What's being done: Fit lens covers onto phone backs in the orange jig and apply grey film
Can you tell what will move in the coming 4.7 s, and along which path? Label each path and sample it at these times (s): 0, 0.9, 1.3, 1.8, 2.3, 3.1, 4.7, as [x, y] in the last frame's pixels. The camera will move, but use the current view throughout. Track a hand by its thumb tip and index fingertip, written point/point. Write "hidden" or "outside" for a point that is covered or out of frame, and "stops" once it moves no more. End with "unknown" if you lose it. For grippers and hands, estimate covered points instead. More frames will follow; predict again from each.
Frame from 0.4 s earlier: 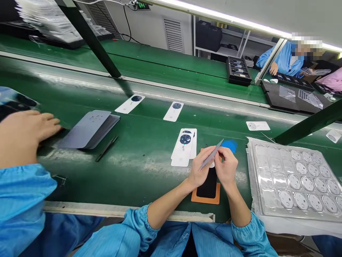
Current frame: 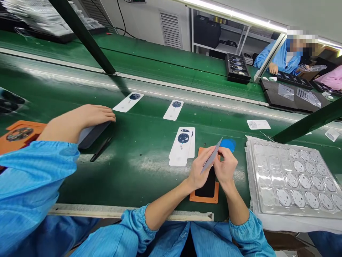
white phone back with grey inner side: [212, 155] [210, 173] [208, 173] [207, 177] [207, 179] [234, 160] [241, 122]
white phone back with dark camera ring: [173, 110] [173, 110] [173, 110] [173, 110] [173, 110] [173, 110] [206, 103]
left hand: [212, 160]/[216, 148] [203, 171]/[214, 165] [201, 171]/[210, 164] [198, 175]/[208, 167] [197, 178]/[208, 169] [217, 169]/[217, 171] [202, 104]/[196, 104]
right hand: [217, 151]/[213, 152] [220, 173]/[211, 165] [218, 171]/[210, 164] [217, 175]/[209, 161] [218, 184]/[210, 166] [234, 164]/[231, 160] [283, 200]/[285, 191]

